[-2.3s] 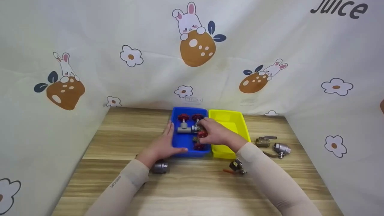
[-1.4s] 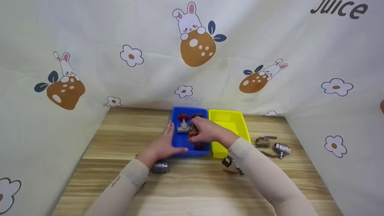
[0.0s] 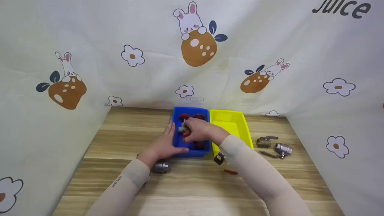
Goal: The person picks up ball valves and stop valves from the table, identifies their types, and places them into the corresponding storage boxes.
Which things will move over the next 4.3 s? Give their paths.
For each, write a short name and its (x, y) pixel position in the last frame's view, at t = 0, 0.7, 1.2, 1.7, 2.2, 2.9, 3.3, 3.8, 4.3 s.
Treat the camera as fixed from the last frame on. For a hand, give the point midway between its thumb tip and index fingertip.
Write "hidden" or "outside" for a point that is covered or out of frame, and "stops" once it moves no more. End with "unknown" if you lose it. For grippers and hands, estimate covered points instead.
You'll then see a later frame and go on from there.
small brass stop valve with red handwheel: (187, 131) (185, 135) (185, 137) (184, 139) stops
right hand: (182, 136) (181, 138) (181, 139) stops

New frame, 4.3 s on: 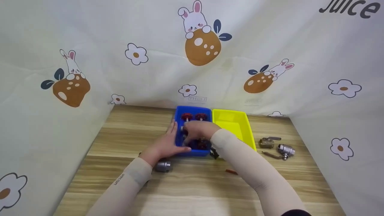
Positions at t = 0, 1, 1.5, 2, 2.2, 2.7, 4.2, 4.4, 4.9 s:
right hand: (182, 141) (197, 131) (219, 128) (235, 126) (240, 125) (251, 129) (259, 144) (258, 144) (256, 142)

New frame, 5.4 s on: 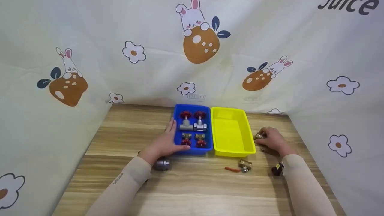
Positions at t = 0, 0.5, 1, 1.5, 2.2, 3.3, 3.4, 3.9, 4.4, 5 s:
brass ball valve with gray lever: (261, 136) (261, 135) (260, 132) (260, 128) (260, 125) (253, 124) (253, 124) (249, 123) (243, 122) (238, 121)
right hand: (254, 139) (253, 139) (253, 135) (252, 132) (253, 130) (246, 128) (245, 128) (242, 127) (236, 126) (231, 125)

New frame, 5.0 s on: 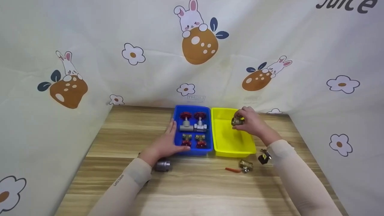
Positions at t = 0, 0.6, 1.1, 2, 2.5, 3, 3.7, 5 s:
brass ball valve with gray lever: (238, 121) (233, 121) (229, 120) (224, 116) (222, 116) (221, 116) (220, 117) (219, 119)
right hand: (231, 125) (227, 124) (223, 124) (218, 120) (217, 121) (215, 121) (215, 122) (214, 124)

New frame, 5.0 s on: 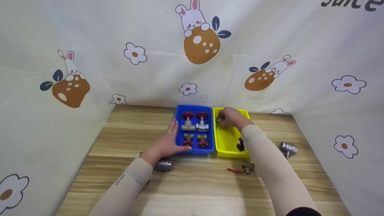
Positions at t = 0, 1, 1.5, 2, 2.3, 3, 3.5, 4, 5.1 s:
right hand: (216, 124) (215, 127) (216, 126) (218, 124) (221, 122) (242, 121) (257, 126) (267, 136) (276, 151)

